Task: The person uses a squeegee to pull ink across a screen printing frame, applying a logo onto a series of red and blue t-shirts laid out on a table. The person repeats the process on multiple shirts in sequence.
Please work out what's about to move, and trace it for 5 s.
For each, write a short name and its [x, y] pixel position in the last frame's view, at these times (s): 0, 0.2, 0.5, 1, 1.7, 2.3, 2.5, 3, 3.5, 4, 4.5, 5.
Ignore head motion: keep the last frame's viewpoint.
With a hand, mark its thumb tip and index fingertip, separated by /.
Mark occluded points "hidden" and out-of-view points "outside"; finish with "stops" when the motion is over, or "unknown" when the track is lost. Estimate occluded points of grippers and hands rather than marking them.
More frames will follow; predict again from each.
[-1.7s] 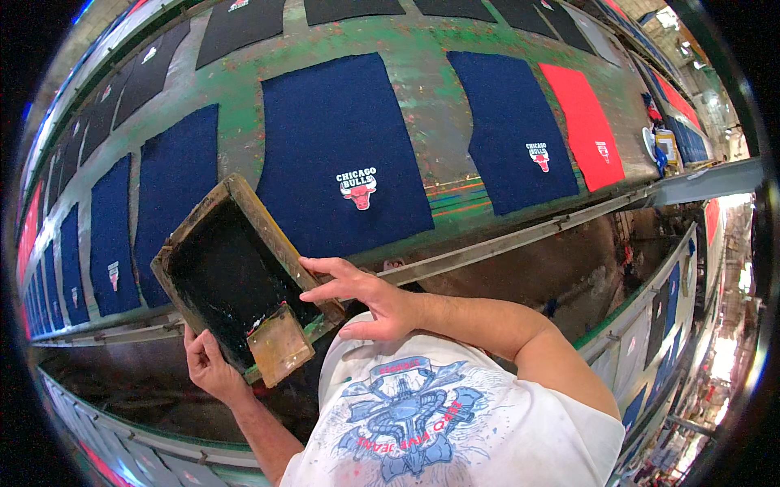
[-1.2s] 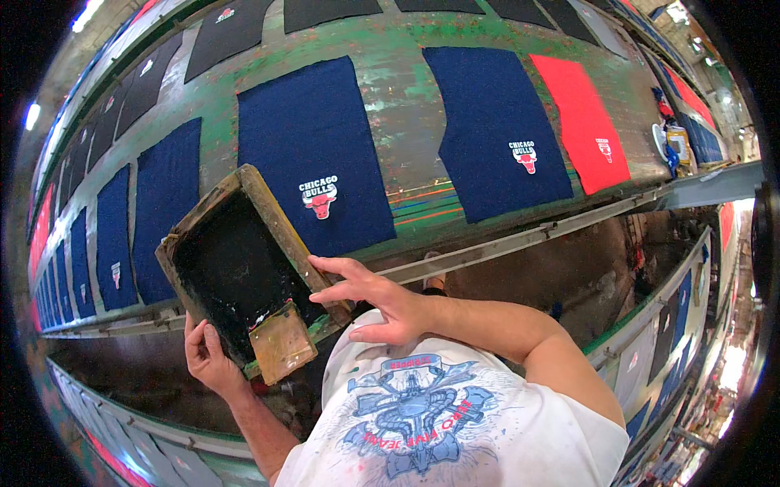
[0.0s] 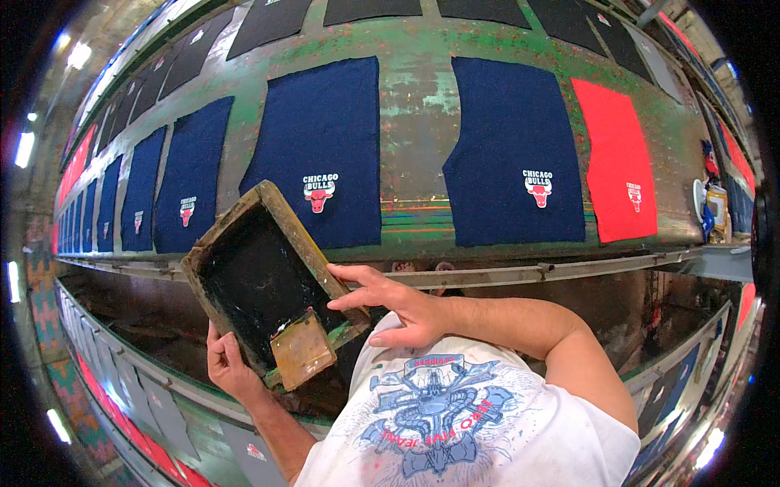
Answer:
wooden screen printing frame: [269, 282] [272, 268] [298, 241] [478, 190] [534, 201] [536, 204] [535, 205] [529, 209] [528, 211] [529, 213] [526, 212] [533, 210]
wooden squeegee: [301, 349] [299, 336] [308, 318] [485, 261] [547, 259] [548, 259] [545, 259] [540, 258] [542, 252] [537, 173] [536, 243] [545, 261]
left hand: [229, 335]/[234, 338] [238, 318]/[235, 315] [249, 303]/[239, 284] [418, 231]/[422, 215] [497, 234]/[502, 229] [500, 235]/[504, 231] [498, 234]/[501, 230] [496, 234]/[499, 231] [494, 236]/[497, 235] stops
right hand: [375, 347]/[334, 305] [369, 339]/[331, 294] [381, 323]/[354, 272] [537, 260]/[539, 218] [591, 256]/[586, 223] [593, 253]/[586, 223] [590, 253]/[584, 222] [560, 279]/[553, 258] [558, 263]/[548, 248] [553, 179]/[540, 166] [550, 254]/[539, 242] [571, 257]/[582, 218]

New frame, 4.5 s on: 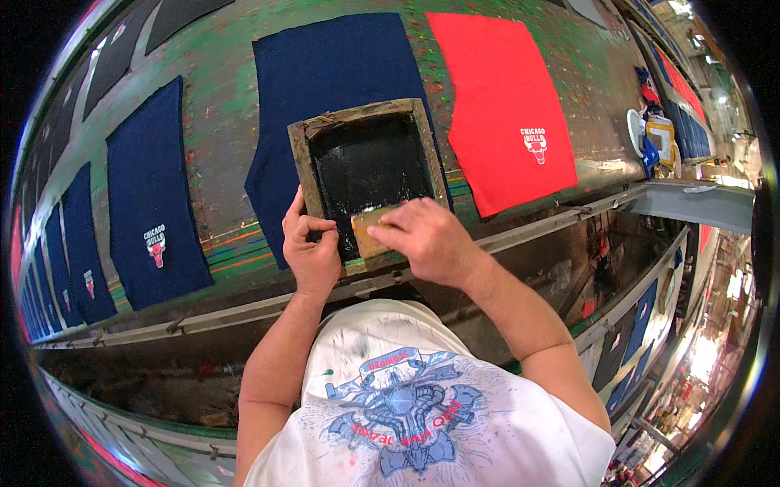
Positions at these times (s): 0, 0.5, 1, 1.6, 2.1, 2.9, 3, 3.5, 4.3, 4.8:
wooden screen printing frame: [369, 185] [371, 186] [286, 211] [228, 284] [226, 278] [410, 177] [468, 158] [540, 149] [534, 155] [529, 157]
wooden squeegee: [375, 230] [391, 250] [320, 298] [273, 348] [267, 349] [442, 268] [493, 240] [559, 209] [551, 208] [548, 208]
left hand: [330, 229]/[331, 227] [326, 227]/[327, 227] [245, 282]/[237, 283] [197, 340]/[210, 339] [209, 326]/[207, 327] [342, 255]/[336, 245] [406, 224]/[409, 214] [512, 192]/[523, 185] [503, 189]/[508, 187] [503, 186]/[505, 184]
right hand: [397, 240]/[377, 229] [433, 236]/[442, 185] [387, 302]/[368, 243] [331, 350]/[287, 300] [323, 362]/[283, 308] [498, 265]/[492, 207] [534, 238]/[530, 186] [587, 205]/[580, 171] [582, 200]/[573, 167] [563, 227]/[564, 200]

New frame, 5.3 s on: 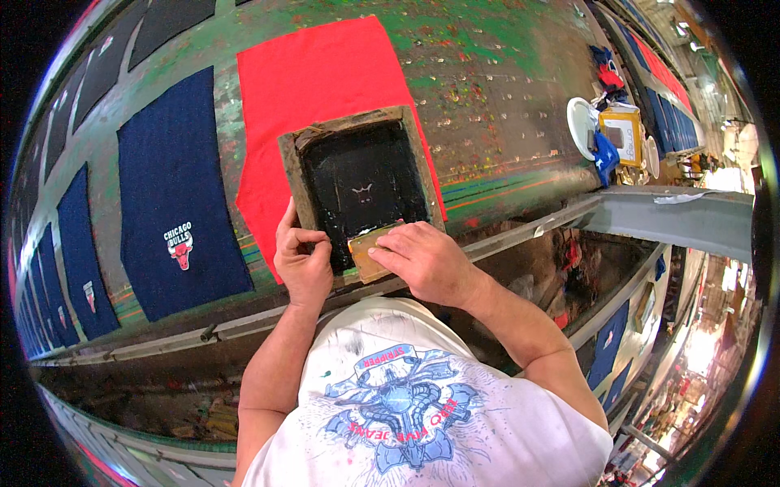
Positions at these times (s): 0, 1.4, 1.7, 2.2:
wooden screen printing frame: [362, 192] [355, 193] [373, 181] [173, 203]
wooden squeegee: [375, 253] [368, 265] [390, 264] [214, 264]
left hand: [322, 238]/[322, 237] [311, 241]/[310, 235] [313, 244]/[308, 242] [159, 286]/[139, 283]
right hand: [394, 268]/[377, 251] [389, 289]/[375, 261] [442, 215]/[453, 182] [450, 234]/[458, 208]

